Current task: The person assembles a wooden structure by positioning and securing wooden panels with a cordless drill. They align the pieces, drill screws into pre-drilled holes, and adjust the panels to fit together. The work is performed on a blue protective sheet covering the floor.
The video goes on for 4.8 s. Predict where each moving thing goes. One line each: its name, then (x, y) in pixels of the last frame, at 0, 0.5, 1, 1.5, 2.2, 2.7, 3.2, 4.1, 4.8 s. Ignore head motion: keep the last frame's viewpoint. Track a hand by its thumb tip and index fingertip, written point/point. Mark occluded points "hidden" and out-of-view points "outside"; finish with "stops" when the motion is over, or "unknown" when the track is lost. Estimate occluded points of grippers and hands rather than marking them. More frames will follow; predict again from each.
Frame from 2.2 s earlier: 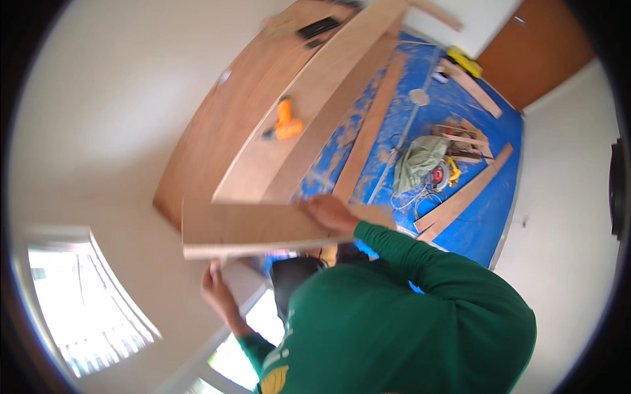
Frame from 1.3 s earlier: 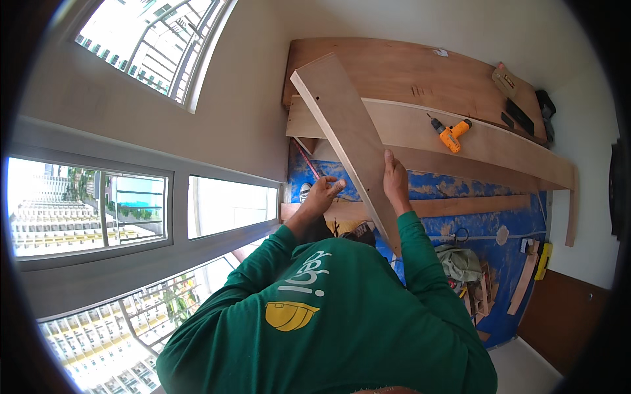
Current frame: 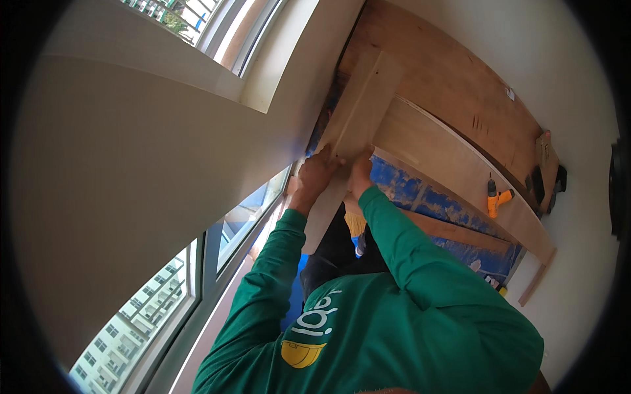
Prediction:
short plywood panel: (347, 143) (348, 162) (347, 152) (347, 153) (347, 151) (352, 146) (350, 147) (358, 141) (354, 145)
left hand: (344, 161)/(326, 144) (359, 122)/(346, 127) (359, 114)/(347, 113) (365, 112)/(352, 112) (368, 108)/(356, 105) (368, 103)/(359, 102) (366, 105)/(355, 105) (369, 104)/(357, 104) (338, 154)/(330, 154)
right hand: (372, 145)/(352, 150) (360, 173)/(350, 182) (351, 160)/(342, 172) (349, 172)/(342, 182) (350, 176)/(344, 184) (353, 171)/(348, 180) (354, 168)/(348, 176) (383, 97)/(381, 92) (382, 93)/(381, 94)

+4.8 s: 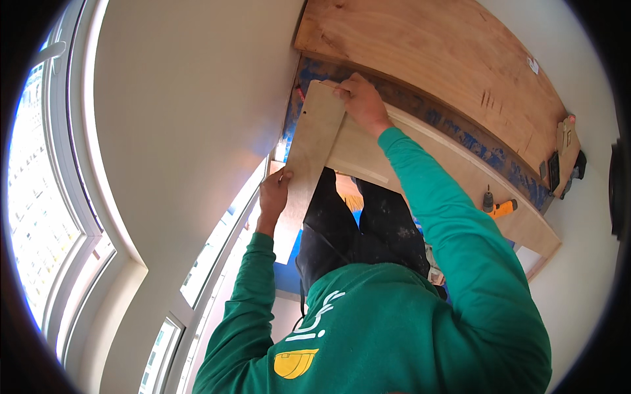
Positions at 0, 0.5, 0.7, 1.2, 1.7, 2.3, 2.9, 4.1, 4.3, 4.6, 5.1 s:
single black screw: hidden hidden hidden (338, 86) (336, 85) (415, 104) (400, 130) (348, 110) (327, 107) hidden hidden
left hand: (291, 171)/(286, 166) (305, 125)/(301, 114) (305, 125)/(301, 115) (360, 146)/(357, 148) (385, 147)/(388, 140) (327, 106)/(326, 93) (330, 113)/(334, 98) (337, 115)/(341, 106) (331, 109)/(334, 99) (330, 106)/(328, 102) (332, 101)/(333, 97)
right hand: (338, 90)/(338, 90) (341, 94)/(339, 89) (338, 95)/(336, 86) (334, 91)/(335, 85) (331, 92)/(332, 85) (414, 120)/(412, 112) (401, 141)/(404, 137) (356, 126)/(358, 117) (467, 184)/(477, 171) (491, 223)/(500, 203) (500, 218)/(498, 204)

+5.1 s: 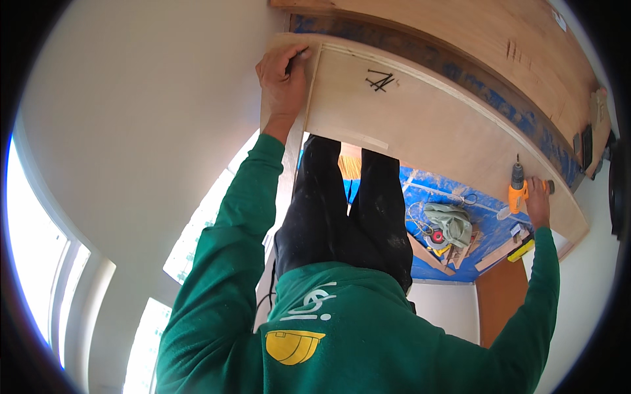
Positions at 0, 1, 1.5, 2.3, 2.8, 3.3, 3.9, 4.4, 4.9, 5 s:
short plywood panel: (290, 133) (280, 115) (276, 117) (279, 136) (280, 135) (280, 132) (280, 130) (278, 117) stops
orange cordless drill: (521, 189) (405, 155) (362, 87) (350, 48) (317, 52) (319, 55) (312, 61) (295, 82) stops
left hand: (305, 54)/(305, 49) (307, 54)/(313, 45) (317, 53)/(320, 39) (326, 54)/(330, 40) (329, 52)/(332, 39) (326, 54)/(331, 40) (327, 52)/(330, 39) (315, 50)/(299, 29) (308, 49)/(290, 33) (308, 48)/(290, 32)
right hand: (531, 196)/(529, 179) (397, 181)/(394, 160) (373, 120)/(377, 98) (372, 86)/(380, 72) (354, 80)/(367, 66) (352, 85)/(361, 65) (342, 86)/(357, 72) (324, 110)/(348, 93) (319, 114)/(352, 98) (319, 112)/(350, 97)

